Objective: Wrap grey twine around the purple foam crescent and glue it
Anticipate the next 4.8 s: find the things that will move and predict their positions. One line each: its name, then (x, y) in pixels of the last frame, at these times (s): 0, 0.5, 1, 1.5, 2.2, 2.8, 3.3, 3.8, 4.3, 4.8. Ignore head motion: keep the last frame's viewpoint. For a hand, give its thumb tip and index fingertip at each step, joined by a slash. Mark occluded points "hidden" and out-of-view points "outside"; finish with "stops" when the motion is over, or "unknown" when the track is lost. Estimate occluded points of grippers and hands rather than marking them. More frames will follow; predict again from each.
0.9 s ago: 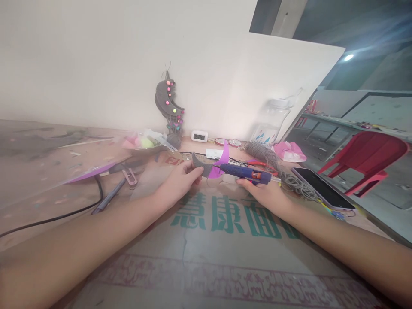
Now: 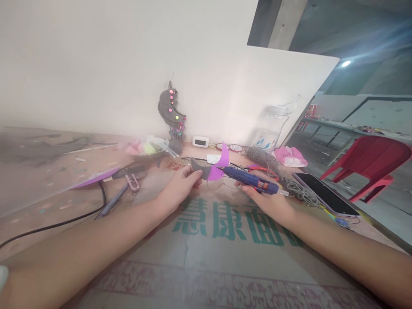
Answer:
blue hot glue gun: (250, 180) (247, 179) (247, 179) (247, 179) (247, 178) (260, 167) (251, 142) (226, 148) stops
purple foam crescent partly wrapped in grey twine: (214, 173) (214, 174) (214, 174) (214, 176) (215, 176) (214, 173) (221, 181) (220, 180) (215, 174) (213, 172)
left hand: (202, 171)/(198, 180) (203, 172)/(199, 180) (204, 173)/(200, 182) (204, 174)/(201, 183) (205, 175)/(201, 183) (204, 172)/(199, 182) (210, 179)/(204, 187) (209, 179)/(205, 187) (207, 174)/(200, 183) (206, 173)/(200, 181)
right hand: (242, 185)/(242, 184) (239, 185)/(239, 182) (239, 184)/(240, 182) (239, 184)/(241, 181) (239, 183)/(241, 179) (251, 170)/(247, 175) (250, 145)/(248, 151) (223, 152)/(226, 152) (239, 162)/(231, 160) (215, 200)/(217, 204)

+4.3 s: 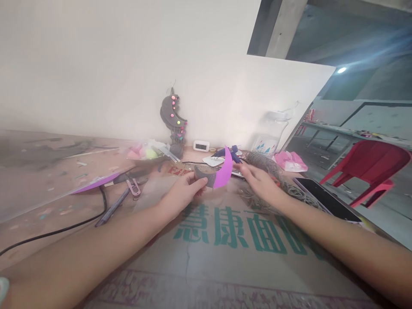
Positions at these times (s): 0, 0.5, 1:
purple foam crescent partly wrapped in grey twine: (217, 179) (214, 177) (222, 188)
left hand: (209, 179)/(202, 189) (207, 178)/(202, 187) (211, 188)/(211, 192)
right hand: (241, 168)/(232, 165) (217, 206)/(219, 210) (233, 178)/(232, 182)

